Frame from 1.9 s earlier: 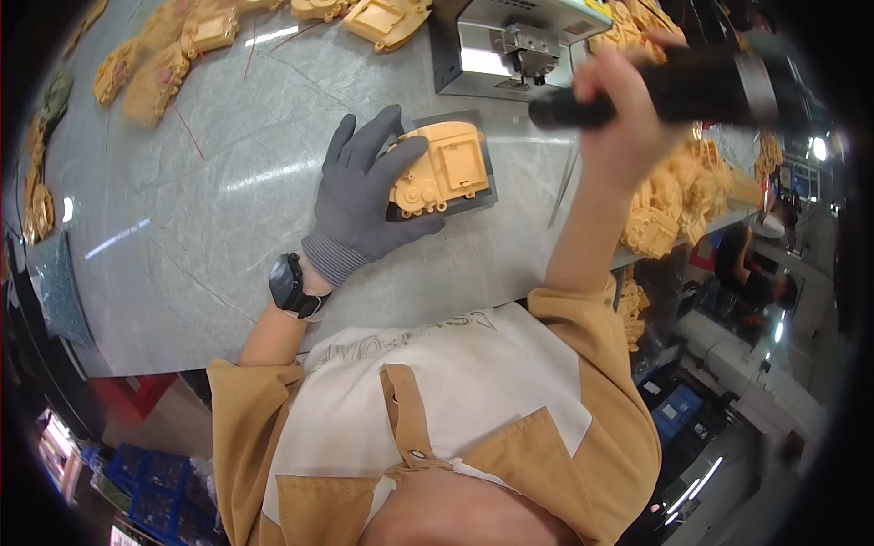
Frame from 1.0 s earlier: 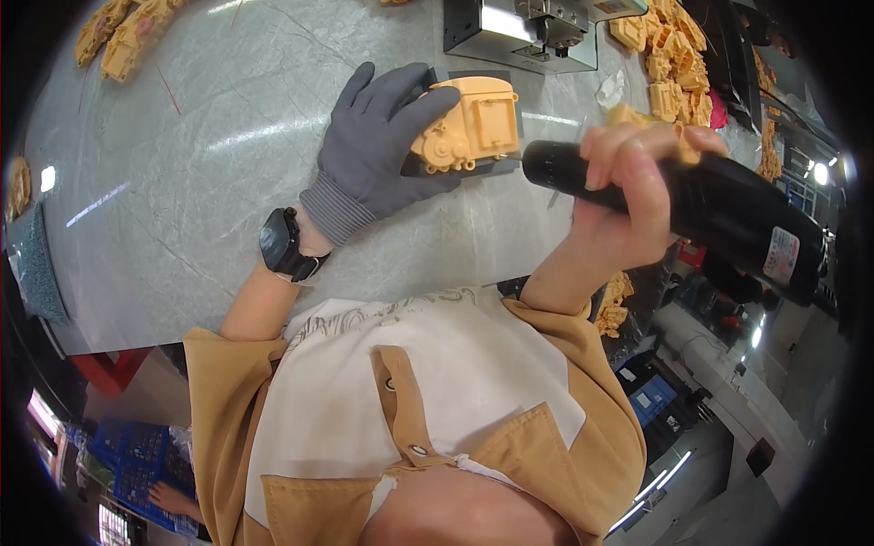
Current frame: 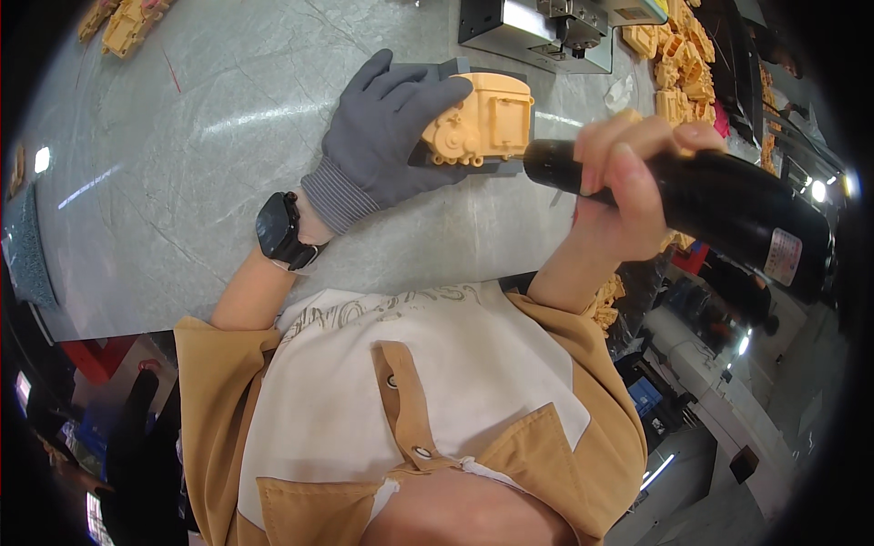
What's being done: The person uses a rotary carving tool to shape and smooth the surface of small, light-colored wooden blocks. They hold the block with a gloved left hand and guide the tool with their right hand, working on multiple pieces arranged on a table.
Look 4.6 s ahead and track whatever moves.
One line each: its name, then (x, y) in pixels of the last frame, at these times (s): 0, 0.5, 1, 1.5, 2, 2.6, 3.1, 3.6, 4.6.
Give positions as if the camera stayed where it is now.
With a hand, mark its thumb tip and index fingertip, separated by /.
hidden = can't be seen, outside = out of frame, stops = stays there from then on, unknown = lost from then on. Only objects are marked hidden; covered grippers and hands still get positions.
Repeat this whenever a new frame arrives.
black electric screwdriver: (686, 194) (692, 205) (720, 60) (658, 231) (652, 214) (648, 204) (649, 204) (665, 214) (646, 197)
right hand: (618, 155)/(694, 116) (649, 165)/(723, 131) (677, 13)/(717, 7) (646, 227)/(728, 174) (636, 192)/(705, 138) (629, 181)/(695, 124) (630, 184)/(694, 122) (661, 199)/(729, 141) (608, 172)/(683, 114)

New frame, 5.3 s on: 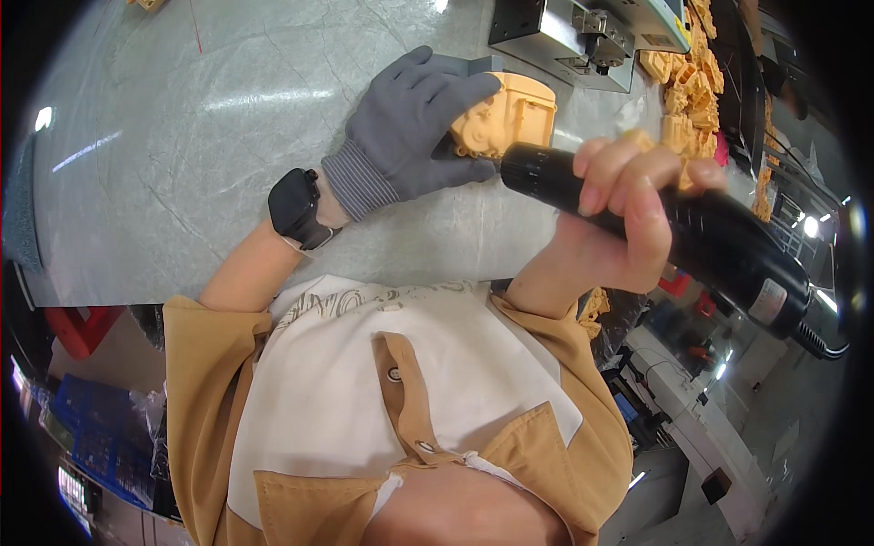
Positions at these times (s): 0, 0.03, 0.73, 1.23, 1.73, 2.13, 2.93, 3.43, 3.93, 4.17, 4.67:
black electric screwdriver: (664, 218) (664, 217) (669, 220) (667, 215) (668, 228) (660, 220) (658, 215) (746, 193) (741, 173) (733, 164) (712, 101)
right hand: (649, 197)/(715, 152) (650, 196)/(714, 150) (656, 198)/(722, 153) (646, 189)/(709, 140) (623, 189)/(708, 153) (595, 178)/(697, 143) (565, 186)/(657, 113) (742, 151)/(792, 138) (720, 127)/(751, 106) (682, 114)/(744, 77) (633, 52)/(694, 20)

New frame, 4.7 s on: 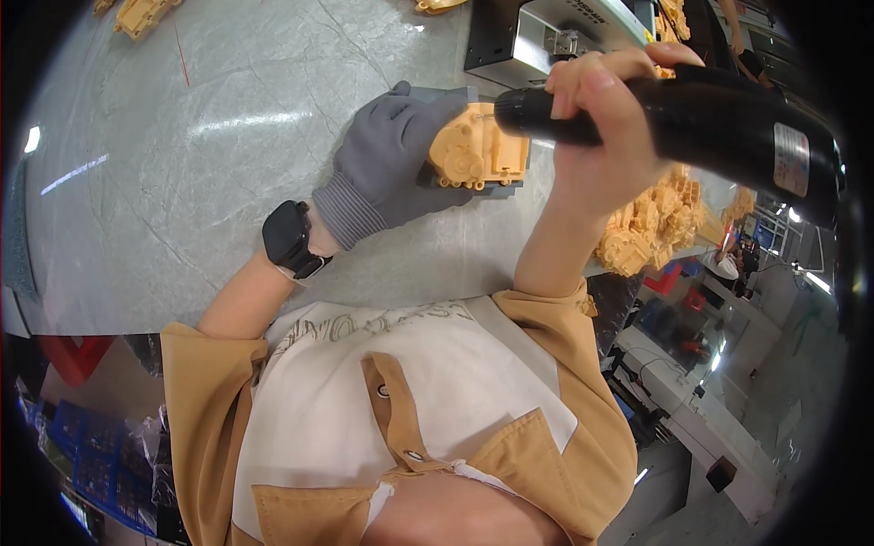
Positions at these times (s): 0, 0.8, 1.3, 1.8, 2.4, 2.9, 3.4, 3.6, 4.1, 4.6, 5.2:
black electric screwdriver: (676, 120) (668, 156) (669, 254) (649, 228) (637, 264) (627, 217) (626, 215) (626, 214) (626, 218) (630, 230) (710, 108)
orange plastic housing: (479, 145) (475, 146) (453, 128) hidden hidden hidden hidden hidden hidden hidden hidden
orange plastic housing: (143, 12) (143, 12) (143, 12) (143, 12) (138, 80) (456, 145) (510, 113) (511, 114) (426, 188) (497, 145) (449, 141)
left hand: (463, 184)/(471, 98) (465, 189)/(467, 95) (373, 152)/(417, 89) (133, 339)/(124, 319) (161, 92)/(95, 81) (424, 167)/(507, 65) (496, 159)/(553, 88) (492, 137)/(532, 63) (446, 162)/(493, 103) (505, 166)/(552, 100) (439, 183)/(443, 104)
right hand: (599, 80)/(660, 40) (658, 144)/(704, 103) (689, 257)/(718, 229) (662, 213)/(675, 188) (638, 244)/(656, 225) (613, 178)/(643, 174) (611, 179)/(636, 174) (614, 180)/(637, 175) (616, 187)/(640, 179) (629, 205)/(653, 193) (697, 54)/(726, 59)

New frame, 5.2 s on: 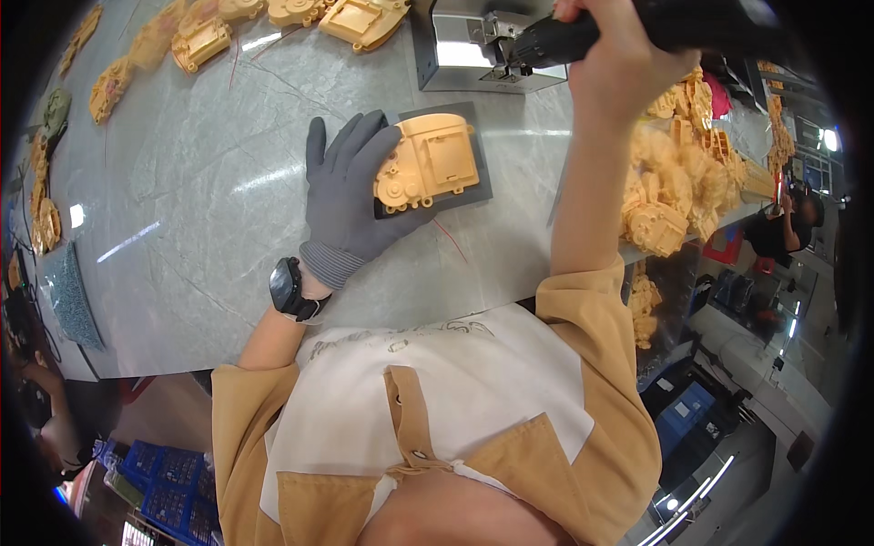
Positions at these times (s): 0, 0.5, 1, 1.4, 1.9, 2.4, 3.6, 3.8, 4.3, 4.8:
black electric screwdriver: (649, 25) (655, 219) (626, 183) (589, 189) (695, 65) (689, 79) (659, 182) (689, 121) outside (570, 259)
right hand: outside (608, 186)/(668, 120) (551, 153)/(614, 105) (507, 162)/(592, 111) (661, 18)/outside (612, 23)/(661, 3) (618, 138)/(679, 70) (647, 70)/(702, 41) outside (561, 251)/(635, 147)

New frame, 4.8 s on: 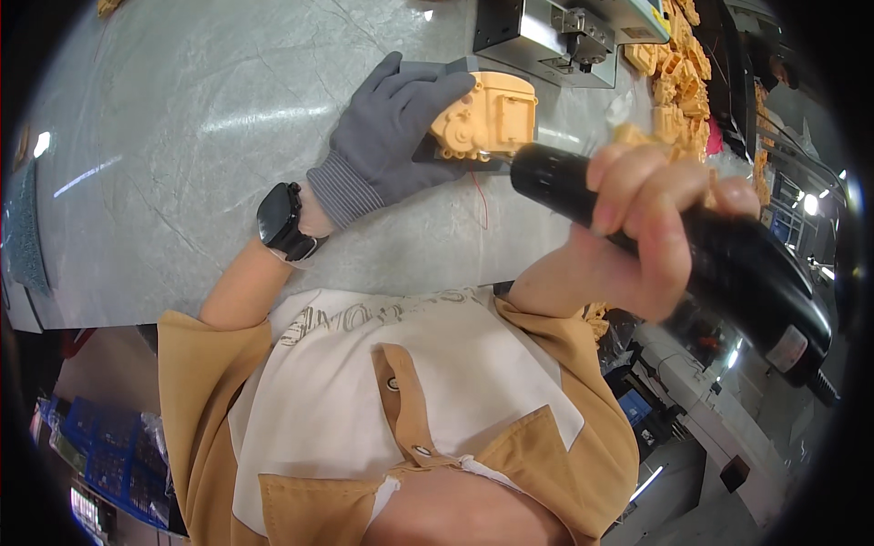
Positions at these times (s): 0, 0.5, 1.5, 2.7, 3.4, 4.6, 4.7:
black electric screwdriver: (683, 239) (649, 194) (628, 193) (704, 122) (682, 81) (700, 181) (692, 226)
left hand: (457, 162)/(474, 80) (457, 162)/(476, 77) (464, 163)/(475, 78) (461, 163)/(473, 73) (456, 159)/(476, 69) (465, 160)/(468, 66) (469, 145)/(461, 61)
right hand: (668, 232)/(750, 177) (590, 154)/(663, 90) (534, 169)/(618, 76) (645, 79)/(701, 36) (599, 38)/outside (685, 137)/(711, 109) (689, 204)/(720, 183)

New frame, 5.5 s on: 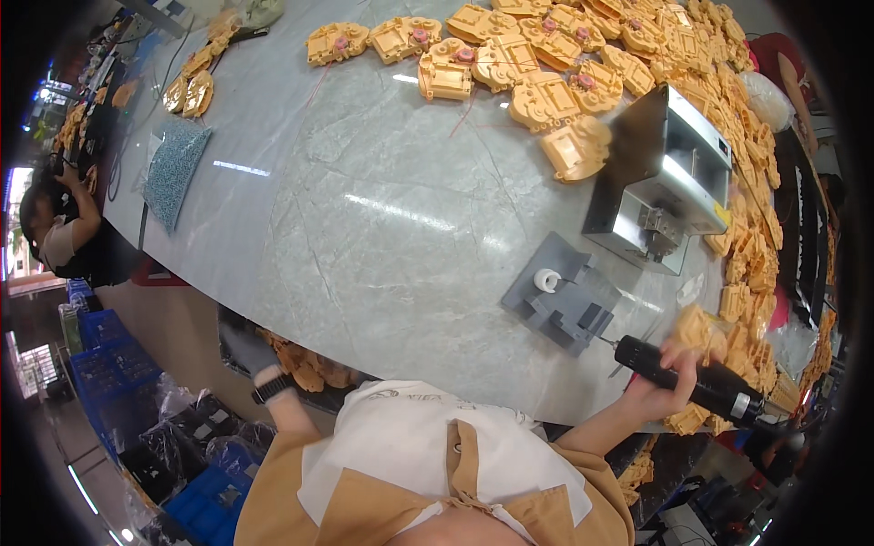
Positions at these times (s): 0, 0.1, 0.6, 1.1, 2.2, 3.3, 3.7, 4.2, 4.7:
black electric screwdriver: (690, 382) (685, 382) (678, 390) (668, 376) hidden (740, 295) (692, 388) (683, 365) (708, 351)
orange plastic housing: (336, 42) (336, 42) (347, 71) (552, 297) (585, 308) (565, 290) stops
left hand: (227, 322)/(218, 312) (166, 249)/(130, 240) (365, 82)/(347, 52) (566, 301)/(563, 240) (563, 344)/(614, 295) (544, 324)/(568, 260) stops
right hand: (689, 360)/(708, 344) (688, 365)/(710, 349) (678, 371)/(699, 358) (660, 349)/(683, 341) unknown

